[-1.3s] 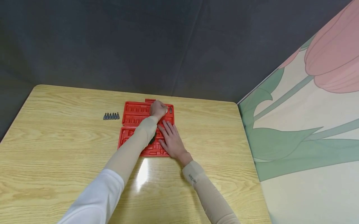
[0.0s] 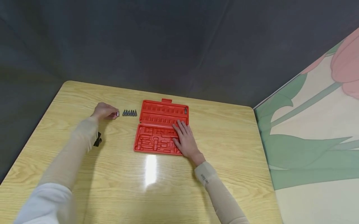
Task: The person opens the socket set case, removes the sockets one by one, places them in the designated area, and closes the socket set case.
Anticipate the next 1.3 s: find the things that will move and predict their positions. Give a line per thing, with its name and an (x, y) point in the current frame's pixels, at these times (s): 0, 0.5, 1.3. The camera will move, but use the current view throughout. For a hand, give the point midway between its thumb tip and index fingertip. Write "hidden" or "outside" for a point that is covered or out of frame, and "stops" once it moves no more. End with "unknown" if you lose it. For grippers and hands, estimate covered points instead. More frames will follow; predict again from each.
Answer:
left hand: (122, 110) (124, 110) (139, 103)

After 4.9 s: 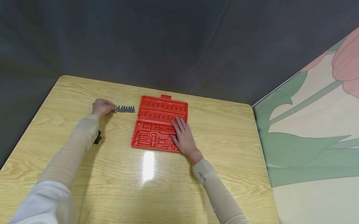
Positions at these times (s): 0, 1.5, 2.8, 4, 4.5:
red plastic socket set case: (160, 123) (160, 123) (165, 125) (167, 126) (166, 135)
left hand: (119, 106) (143, 118) (147, 111) (149, 108) (146, 130)

